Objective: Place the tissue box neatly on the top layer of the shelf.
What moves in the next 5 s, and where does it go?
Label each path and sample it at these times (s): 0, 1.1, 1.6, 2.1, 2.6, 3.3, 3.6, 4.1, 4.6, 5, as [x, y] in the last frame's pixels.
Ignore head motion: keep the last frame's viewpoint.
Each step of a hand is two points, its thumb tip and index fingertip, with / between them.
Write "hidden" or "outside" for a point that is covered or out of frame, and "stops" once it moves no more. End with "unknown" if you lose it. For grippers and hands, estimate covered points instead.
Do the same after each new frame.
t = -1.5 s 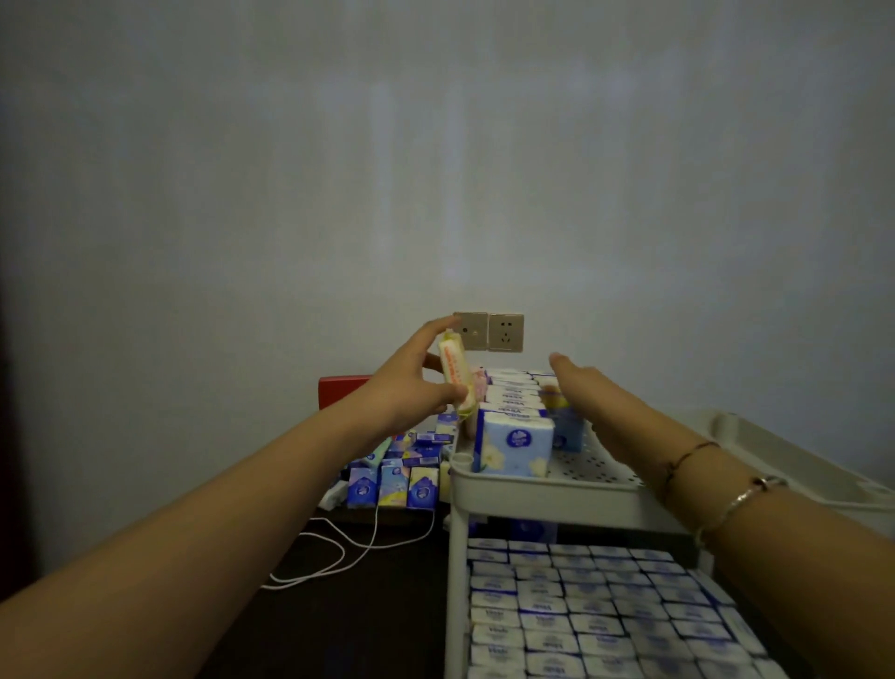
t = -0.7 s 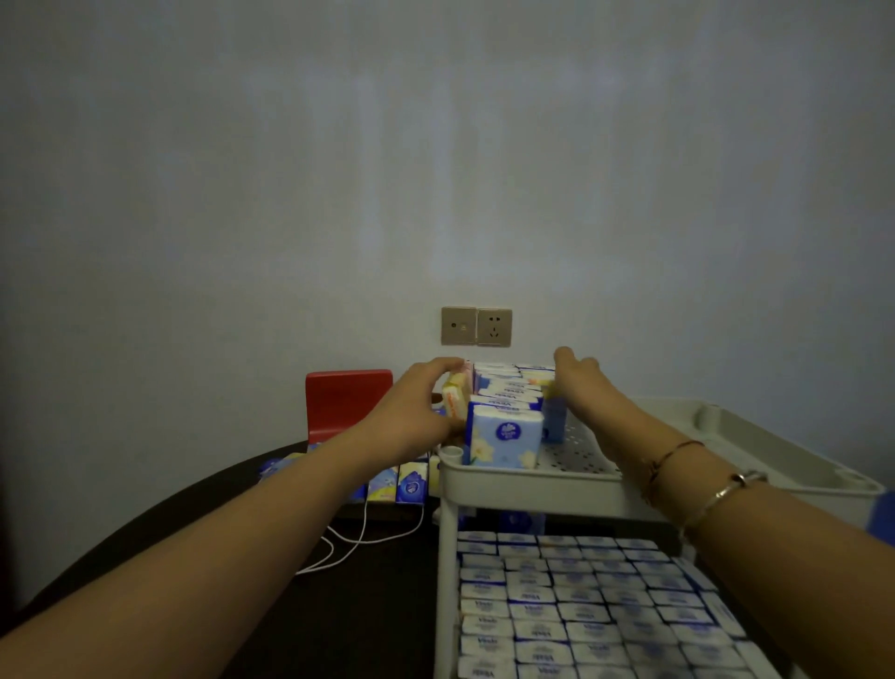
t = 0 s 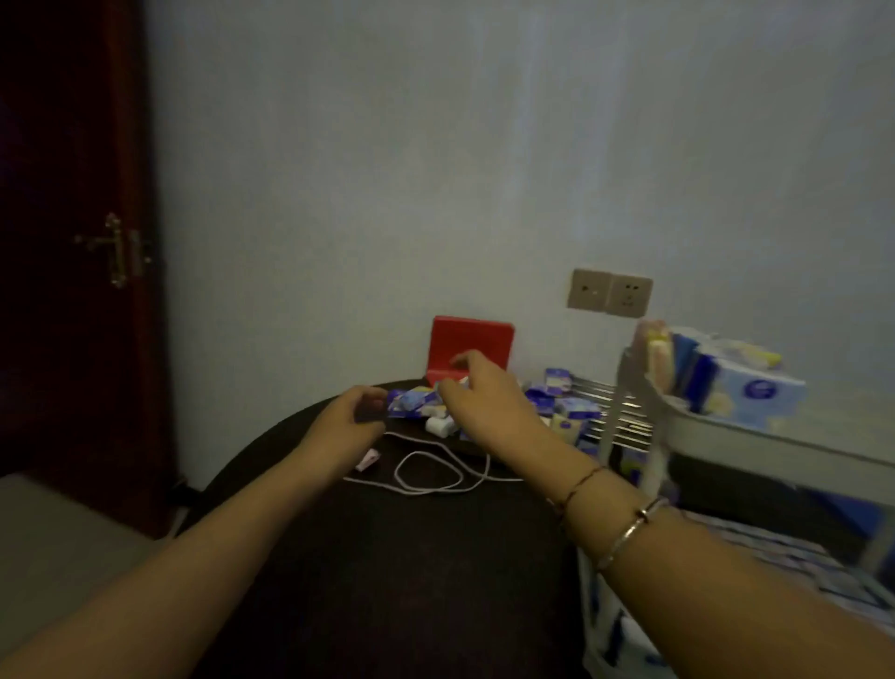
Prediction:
pink tissue pack: [368, 459] [376, 455] [436, 397] [675, 333] [701, 339] hidden hidden hidden [670, 368] [670, 368]
blue and pink tissue pack: hidden [474, 417] [497, 387] [799, 284] [829, 383] [771, 389] [768, 392] [762, 390] [778, 375] [778, 375]
left hand: [381, 425]/[389, 389] [387, 461]/[370, 430] [448, 374]/[441, 383] [698, 291]/[666, 327] [721, 289]/[700, 330] [801, 306]/[805, 313] [819, 353]/[767, 372] [790, 347]/[753, 369] [671, 281]/[668, 290] [412, 392]/[423, 394]
right hand: [444, 373]/[449, 357] [456, 442]/[459, 416] [492, 400]/[508, 371] [836, 290]/[853, 250] [837, 372]/[834, 358] [794, 392]/[825, 355] [785, 393]/[789, 399] [776, 419]/[762, 415] [849, 293]/[796, 248] [498, 412]/[486, 384]

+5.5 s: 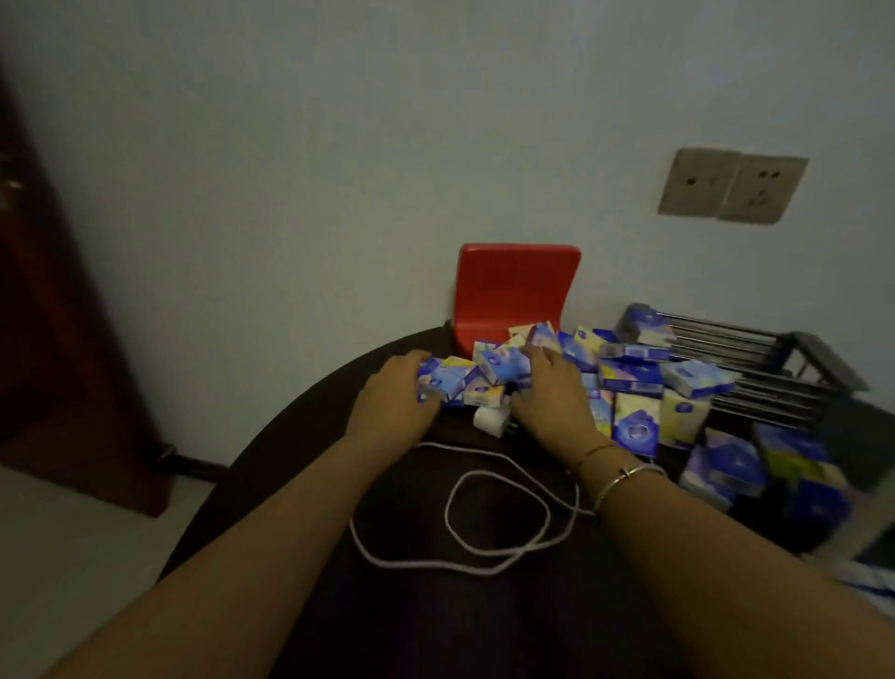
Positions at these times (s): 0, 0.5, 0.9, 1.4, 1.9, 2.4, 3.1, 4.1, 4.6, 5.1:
bunch of blue and purple tissue packs: [454, 378] [473, 369] [497, 365] [526, 362] [503, 352] [746, 116] hidden outside outside outside
left hand: [439, 391]/[427, 348] [473, 383]/[453, 356] [478, 352]/[480, 360] [523, 336]/[507, 357] [508, 326]/[494, 341] [697, 128]/[742, 163] unknown
right hand: [509, 392]/[521, 348] [498, 391]/[499, 352] [518, 380]/[513, 341] [575, 349]/[556, 333] [621, 366]/[624, 341] [819, 71]/[808, 29] unknown

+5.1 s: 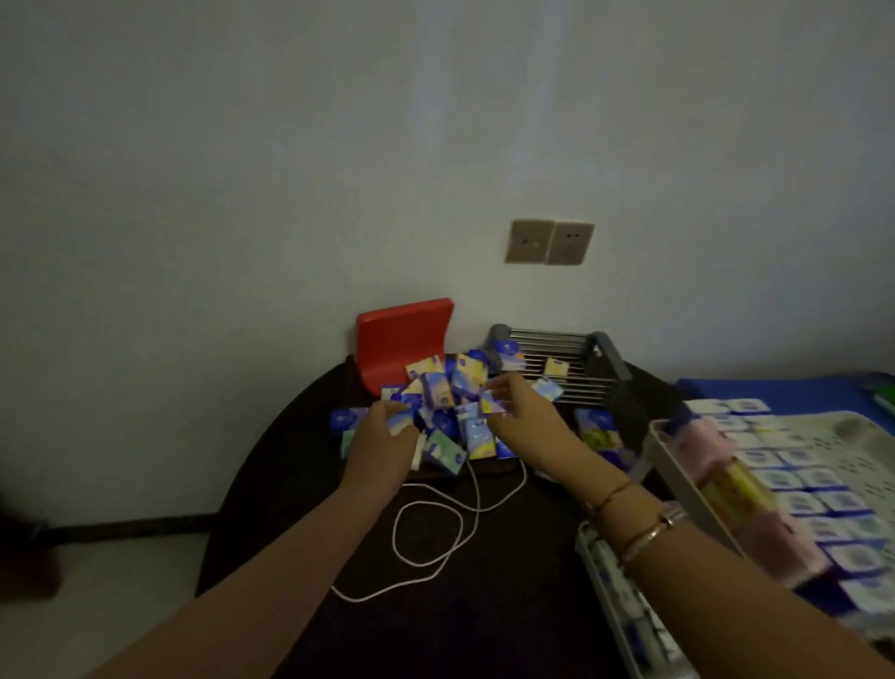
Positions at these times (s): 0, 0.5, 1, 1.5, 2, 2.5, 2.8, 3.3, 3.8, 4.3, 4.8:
bunch of green and blue tissue packs: [443, 451] [443, 451] [441, 452] [383, 441] [334, 447] [503, 388] [753, 404] outside outside outside outside
left hand: [408, 428]/[402, 407] [363, 461]/[364, 425] [361, 466]/[358, 432] [382, 468]/[377, 424] [348, 466]/[327, 430] [520, 425]/[502, 360] [739, 440]/[743, 356] [888, 512]/[877, 448] [873, 523]/[863, 472] [872, 521]/[863, 473] [854, 512]/[844, 467]
right hand: [488, 414]/[489, 387] [453, 461]/[461, 434] [449, 471]/[448, 438] [384, 455]/[386, 413] [394, 437]/[391, 424] [516, 359]/[506, 379] [715, 409]/[725, 395] outside outside outside/[875, 509] [869, 521]/[878, 559]

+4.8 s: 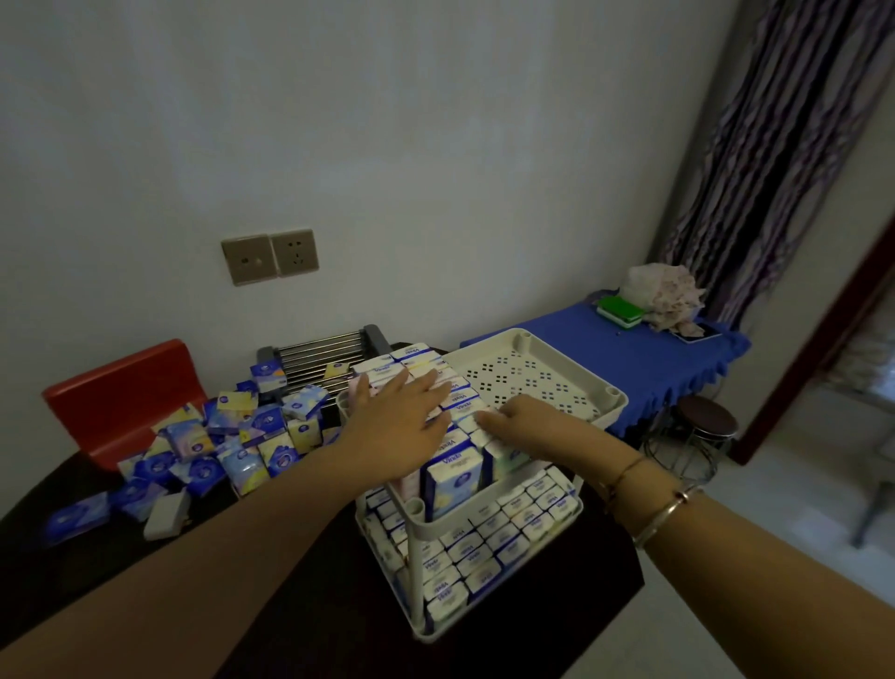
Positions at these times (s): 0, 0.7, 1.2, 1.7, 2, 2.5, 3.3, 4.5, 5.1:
bunch of dark blue tissue packs: hidden hidden hidden [199, 455] [199, 455] [186, 446] [157, 389] [475, 358] [456, 355]
left hand: [449, 406]/[453, 374] [405, 370]/[421, 359] [73, 485]/[98, 470] outside/[7, 532] [72, 538]/[65, 494] [86, 528]/[73, 499] [150, 372]/[163, 355] [403, 384]/[384, 353] [399, 381]/[382, 352]
right hand: [472, 408]/[493, 433] [465, 363]/[475, 373] [133, 440]/[150, 437] [162, 484]/[165, 456] [208, 483]/[168, 436] [195, 475]/[173, 431] [158, 424]/[161, 347] [477, 374]/[461, 343] [452, 386]/[448, 325]

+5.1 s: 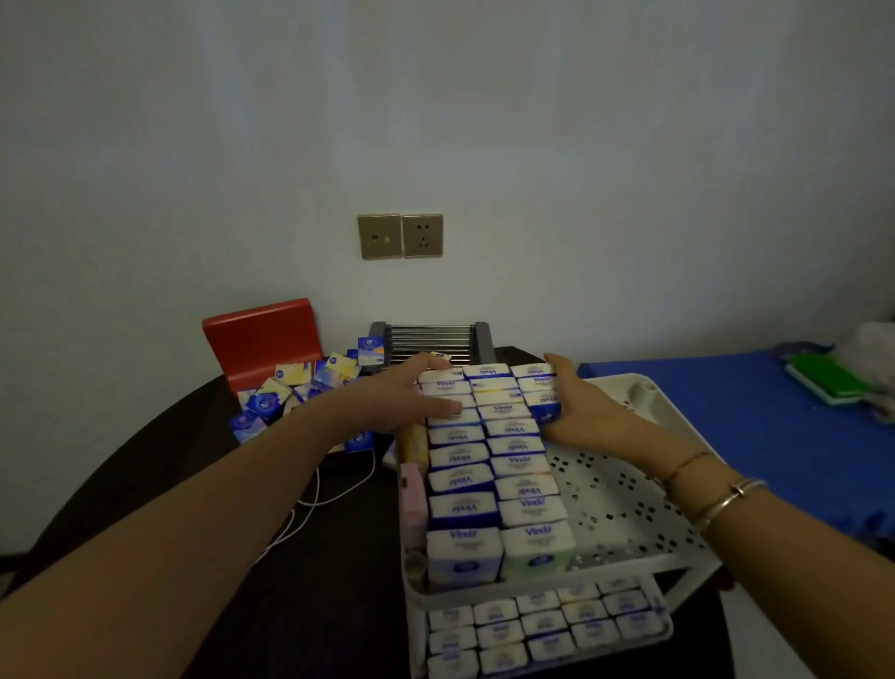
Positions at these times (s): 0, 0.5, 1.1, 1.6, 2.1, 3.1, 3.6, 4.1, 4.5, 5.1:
bunch of blue and yellow tissue packs: hidden hidden hidden hidden [363, 431] [288, 423] [261, 436] [275, 378] [382, 296] [573, 316]
left hand: [458, 405]/[454, 365] [430, 369]/[431, 340] [151, 428]/[163, 422] [187, 448]/[190, 432] [264, 426]/[245, 412] [272, 404]/[273, 403] [234, 411]/[238, 409] [231, 356]/[252, 350] [332, 277]/[358, 274] [536, 304]/[557, 308]
right hand: [522, 427]/[542, 351] [500, 379]/[508, 307] [202, 403]/[227, 373] [294, 439]/[315, 417] [336, 434]/[365, 419] [265, 426]/[284, 405] [329, 406]/[339, 385] [305, 363]/[320, 365] [416, 276]/[419, 307] [629, 336]/[612, 331]

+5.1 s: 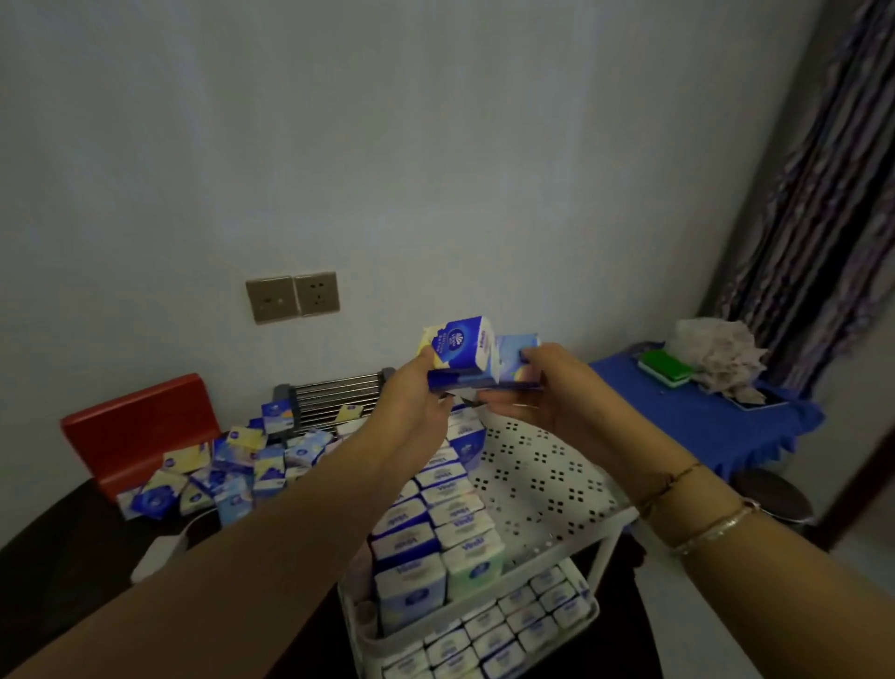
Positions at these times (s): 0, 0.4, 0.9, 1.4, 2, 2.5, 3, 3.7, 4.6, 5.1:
bunch of blue and yellow tissue packs: [468, 353] [471, 359] [508, 422] [484, 461] [488, 463] [456, 454] [412, 443] hidden hidden hidden
bunch of light blue tissue packs: hidden hidden hidden hidden hidden hidden [153, 520] [237, 512] [207, 523] [196, 527]
left hand: [437, 347]/[455, 348] [442, 345]/[448, 348] [433, 414]/[429, 386] [430, 445]/[420, 406] [428, 438]/[421, 402] [234, 450]/[254, 424] [85, 543]/[103, 518] [236, 521]/[222, 497] [210, 506]/[202, 516] [199, 502]/[195, 503]
right hand: [513, 363]/[500, 360] [484, 336]/[475, 364] [515, 446]/[514, 399] [482, 500]/[479, 410] [486, 495]/[495, 429] [268, 437]/[261, 391] [189, 511]/[207, 492] [269, 503]/[277, 481] [220, 513]/[231, 502] [290, 480]/[288, 454]

